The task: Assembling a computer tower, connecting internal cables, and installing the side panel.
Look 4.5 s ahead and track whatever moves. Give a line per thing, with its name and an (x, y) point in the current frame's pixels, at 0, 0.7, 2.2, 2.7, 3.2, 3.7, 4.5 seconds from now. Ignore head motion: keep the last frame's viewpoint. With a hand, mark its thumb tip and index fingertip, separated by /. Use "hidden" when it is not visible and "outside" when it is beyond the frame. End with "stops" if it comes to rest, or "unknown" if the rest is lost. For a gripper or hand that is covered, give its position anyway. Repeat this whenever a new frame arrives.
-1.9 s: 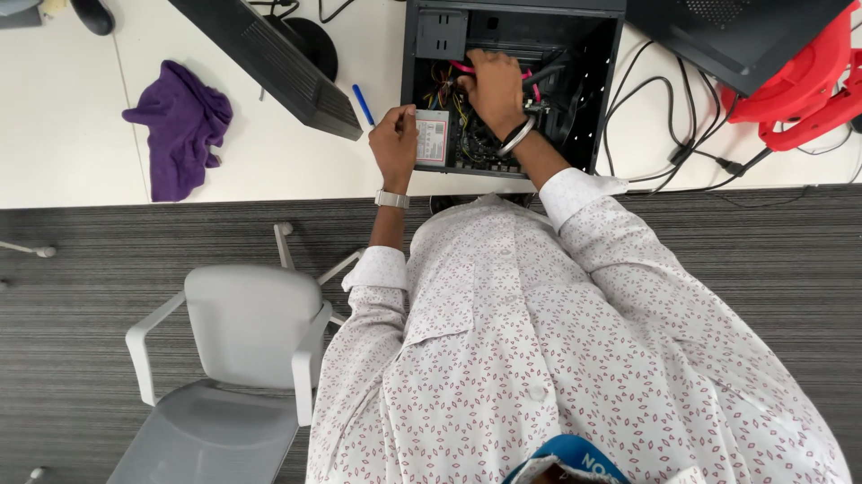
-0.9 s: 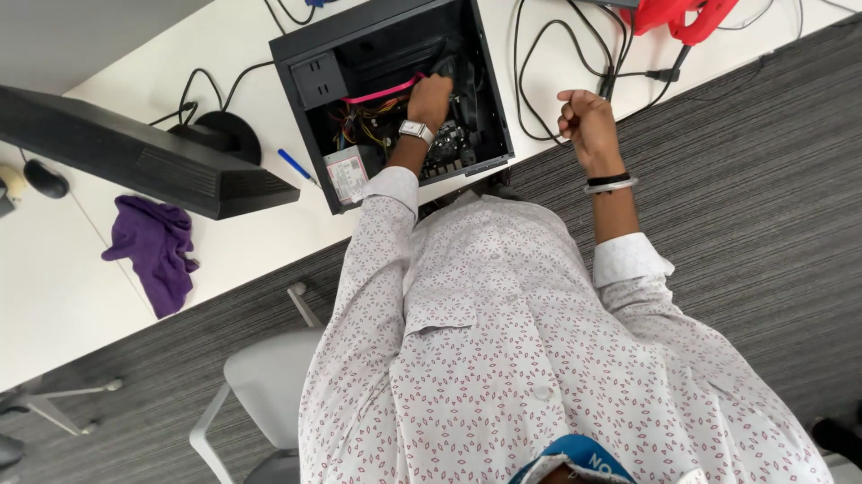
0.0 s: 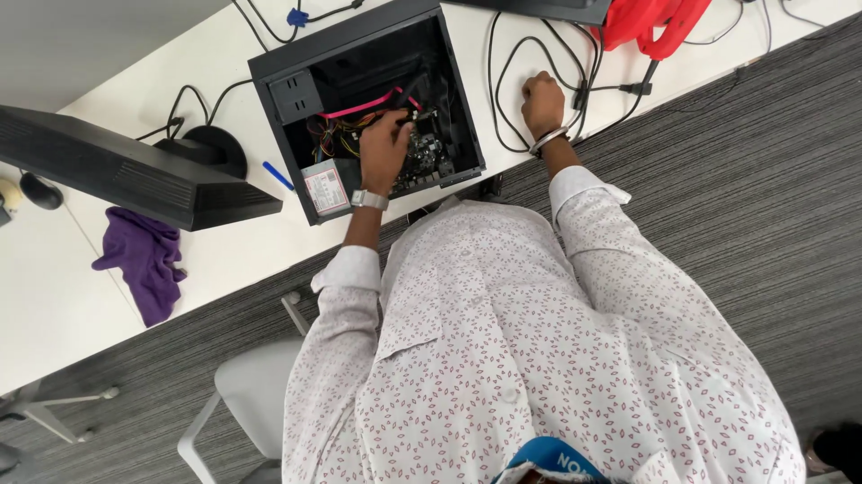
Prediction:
black vented side panel: (545, 7) outside (380, 156) (377, 138) (379, 135) (374, 132) (370, 127)
black internal computer cable: (408, 114) (382, 99) hidden hidden hidden hidden hidden
left hand: (411, 126)/(405, 115) (362, 153)/(358, 146) (331, 227)/(310, 208) (325, 196)/(307, 183) (326, 190)/(308, 177) (339, 200)/(301, 181) (354, 218)/(308, 177)
right hand: (533, 96)/(526, 96) outside/(578, 11) (482, 170)/(487, 146) (470, 150)/(480, 129) (471, 139)/(480, 121) (458, 142)/(475, 120) (458, 177)/(467, 135)

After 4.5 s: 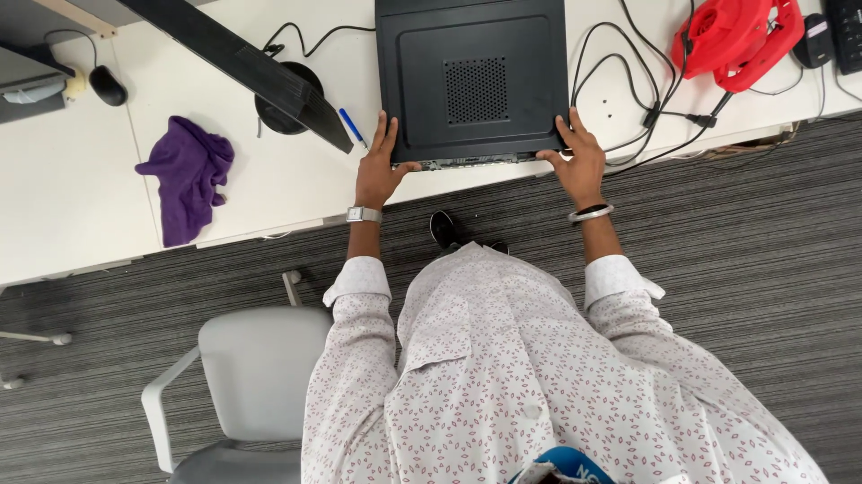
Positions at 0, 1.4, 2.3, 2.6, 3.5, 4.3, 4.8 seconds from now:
black vented side panel: (473, 81) (478, 8) outside outside outside outside outside
black computer tower: (473, 83) (477, 28) (480, 12) (480, 10) (451, 12) (446, 23) (446, 23)
left hand: (420, 169)/(391, 116) (421, 78)/(398, 25) (420, 54)/outside (417, 54)/(401, 0) (466, 68)/(462, 11) (453, 51)/(453, 9) (446, 86)/(440, 53)
right hand: (536, 155)/(558, 116) (555, 41)/outside (556, 19)/outside (554, 17)/outside (538, 101)/(551, 92) (574, 141)/(574, 142) (551, 116)/(558, 103)

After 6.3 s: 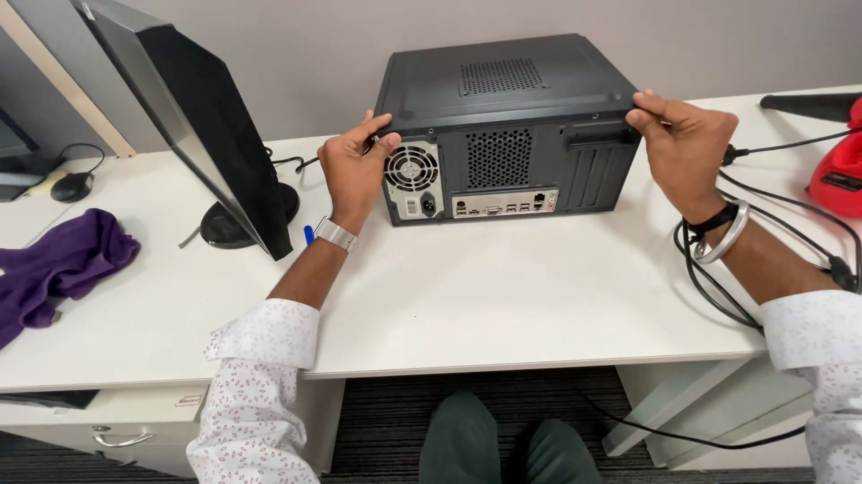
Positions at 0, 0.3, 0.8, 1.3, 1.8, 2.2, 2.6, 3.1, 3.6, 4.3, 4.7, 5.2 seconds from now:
black vented side panel: (501, 78) (500, 81) (490, 117) (490, 125) (492, 124) (492, 124) (491, 124) (486, 127) (485, 128) (494, 125) (538, 118) (546, 129)
black computer tower: (504, 132) (504, 132) (504, 132) (504, 132) (504, 132) (504, 132) (504, 132) (504, 132) (504, 132) (502, 163) (555, 157) (565, 172)
left hand: (395, 138)/(384, 115) (397, 146)/(386, 121) (390, 184)/(380, 174) (391, 189)/(379, 179) (393, 185)/(385, 178) (417, 191)/(391, 161) (412, 190)/(398, 166) (419, 193)/(398, 169) (421, 187)/(397, 169) (429, 193)/(404, 168) (400, 132)/(402, 118) (384, 180)/(379, 182)
right hand: (632, 108)/(641, 93) (628, 118)/(638, 106) (624, 147)/(630, 134) (613, 149)/(619, 140) (600, 155)/(615, 140) (604, 157)/(618, 137) (602, 156)/(610, 140) (598, 155)/(607, 142) (596, 153)/(607, 143) (613, 154)/(631, 146) (631, 173)/(675, 143) (634, 174)/(675, 149)

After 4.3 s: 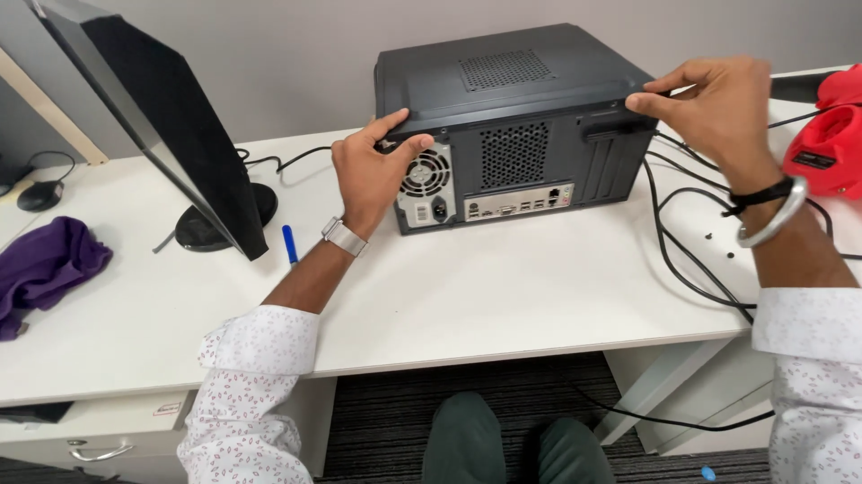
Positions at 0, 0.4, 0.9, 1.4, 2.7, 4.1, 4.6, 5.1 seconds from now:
black vented side panel: (504, 71) (546, 71) (552, 81) (548, 78) (547, 56) (558, 48) (552, 59) (557, 66)
black computer tower: (509, 124) (555, 121) (560, 130) (555, 127) (552, 107) (563, 99) (560, 105) (564, 119)
black VGA cable with blue plug: hidden hidden (395, 134) (393, 123) (354, 124) stops
left hand: (431, 139)/(405, 112) (400, 86)/(402, 70) (382, 146)/(376, 148) (425, 149)/(425, 126) (414, 80)/(429, 88) (438, 121)/(416, 82) (436, 122)/(423, 100) (432, 128)/(426, 104)
right hand: (638, 100)/(657, 90) (652, 127)/(704, 93) (654, 130)/(702, 101) (650, 131)/(700, 96) (660, 80)/(677, 61) (691, 77)/(701, 51) (686, 80)/(691, 73) (704, 90)/(688, 83)

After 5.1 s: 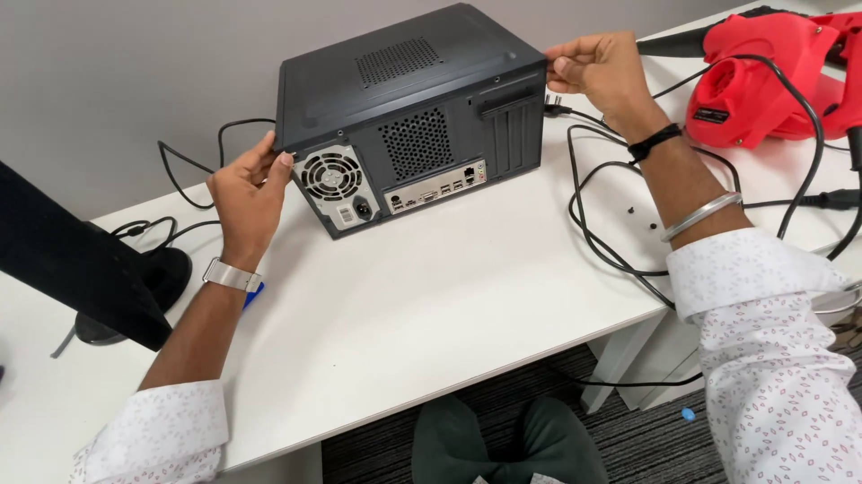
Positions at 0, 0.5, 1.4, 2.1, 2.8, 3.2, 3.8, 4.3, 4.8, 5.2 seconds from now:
black vented side panel: (399, 65) (410, 61) (397, 83) stops
blue-handled screwdriver: (252, 296) (252, 296) (252, 296) (252, 296) (252, 296) (252, 296) (252, 296) (276, 326) (447, 210) (521, 234)
small black screw: (630, 210) (630, 210) (630, 210) (630, 210) (630, 210) (630, 210) (630, 210) (630, 210) (630, 210) (540, 227)
left hand: (287, 155)/(274, 129) (288, 152)/(278, 130) (294, 140)/(284, 120) (420, 216)/(418, 199) (466, 252)/(476, 242) (440, 242)/(462, 237) (442, 228)/(447, 228) (445, 239)/(427, 218) (432, 266)/(438, 257) (445, 278)/(448, 272)
right hand: (559, 59)/(544, 54) (557, 60)/(548, 60) (581, 45)/(579, 42) (666, 210)/(660, 203) (460, 251)/(451, 244) (446, 238)/(447, 235) (311, 274)/(269, 263) (294, 318)/(285, 310) (460, 216)/(452, 206) (531, 239)/(526, 229)

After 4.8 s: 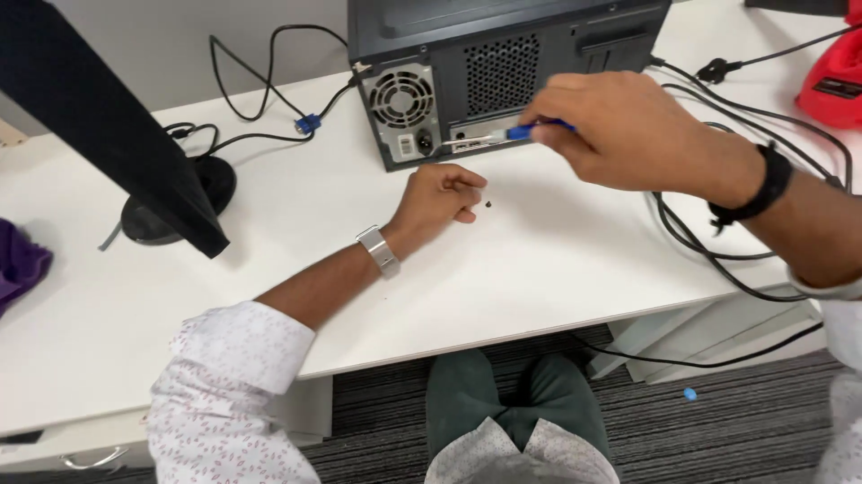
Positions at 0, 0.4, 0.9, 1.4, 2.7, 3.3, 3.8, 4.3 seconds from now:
blue-handled screwdriver: (512, 133) (593, 174) (578, 181) (565, 184) (737, 64) (746, 34) (733, 34) (728, 27)
small black screw: (488, 204) (489, 191) (491, 173) (493, 177) hidden hidden hidden hidden
left hand: (477, 194)/(484, 185) (492, 209)/(496, 204) (485, 168)/(489, 163) (488, 169)/(494, 165) (640, 21)/outside outside outside outside
right hand: (538, 140)/(529, 127) (604, 182)/(599, 170) (597, 198)/(593, 179) (580, 213)/(576, 187) (724, 98)/(737, 80) (717, 71)/(728, 50) (707, 64)/(717, 48) (709, 62)/(717, 44)

